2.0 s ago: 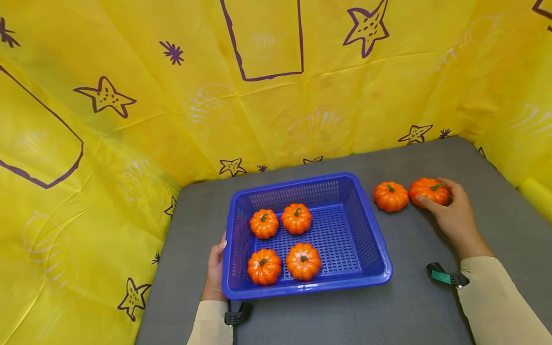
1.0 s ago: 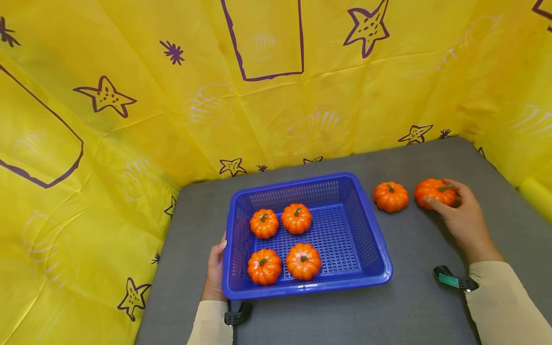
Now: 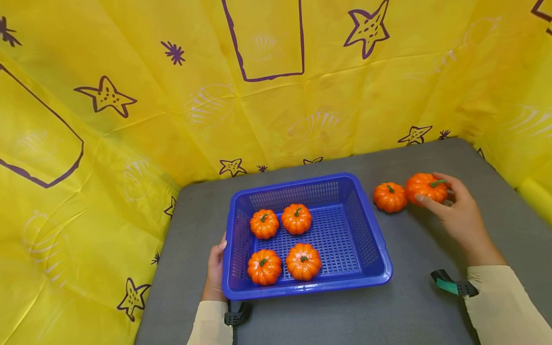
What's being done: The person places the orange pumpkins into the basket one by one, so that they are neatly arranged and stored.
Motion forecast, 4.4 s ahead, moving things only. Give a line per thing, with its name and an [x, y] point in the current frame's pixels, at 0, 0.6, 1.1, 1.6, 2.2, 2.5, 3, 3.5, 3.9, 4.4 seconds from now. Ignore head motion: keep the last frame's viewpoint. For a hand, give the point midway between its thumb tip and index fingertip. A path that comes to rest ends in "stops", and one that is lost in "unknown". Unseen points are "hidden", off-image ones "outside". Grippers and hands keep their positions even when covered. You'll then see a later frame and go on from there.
small orange pumpkin: [426, 190] [411, 187] [397, 186] [382, 189] [363, 196] [354, 200] [341, 205] [332, 204] [328, 205] [326, 211]
right hand: [426, 185] [412, 184] [397, 185] [381, 189] [360, 197] [350, 201] [336, 207] [326, 207] [322, 209] [319, 214]

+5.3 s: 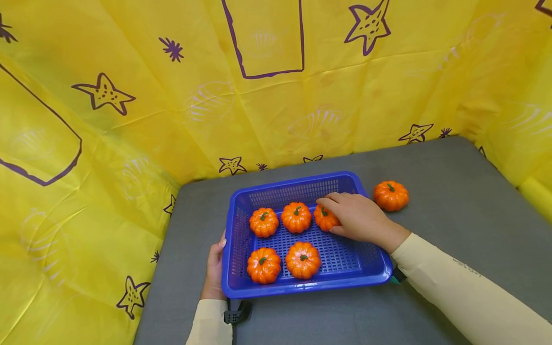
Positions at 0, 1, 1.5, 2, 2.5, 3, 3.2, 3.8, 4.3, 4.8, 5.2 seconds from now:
right hand: [321, 218] [321, 213] [323, 207] [328, 198] [336, 190] [346, 183] [350, 182] [376, 174] [389, 177] [391, 183] [388, 188]

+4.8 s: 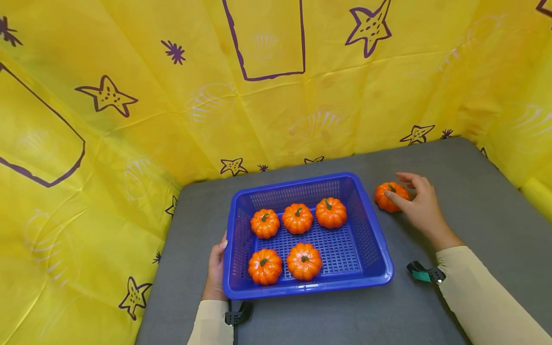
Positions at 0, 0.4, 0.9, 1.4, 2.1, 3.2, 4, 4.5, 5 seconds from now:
small orange pumpkin: [392, 196] [392, 195] [392, 197] [391, 198] [392, 198] [390, 194] [387, 192] [384, 191] [371, 195]
right hand: [392, 184] [389, 189] [390, 188] [390, 187] [391, 188] [390, 183] [387, 180] [384, 179] [370, 185]

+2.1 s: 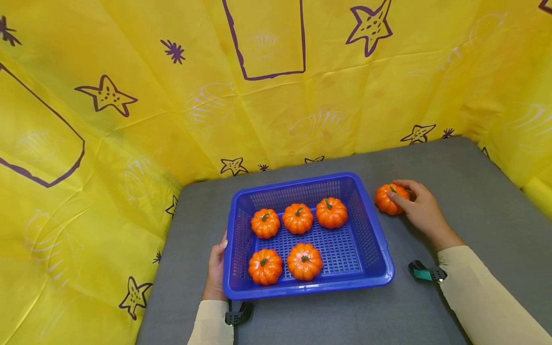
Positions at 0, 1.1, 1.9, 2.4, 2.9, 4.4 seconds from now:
small orange pumpkin: [392, 198] [391, 194] [388, 192] [385, 191] [372, 196] [337, 238]
right hand: [392, 188] [391, 183] [388, 180] [385, 179] [371, 185] [328, 233]

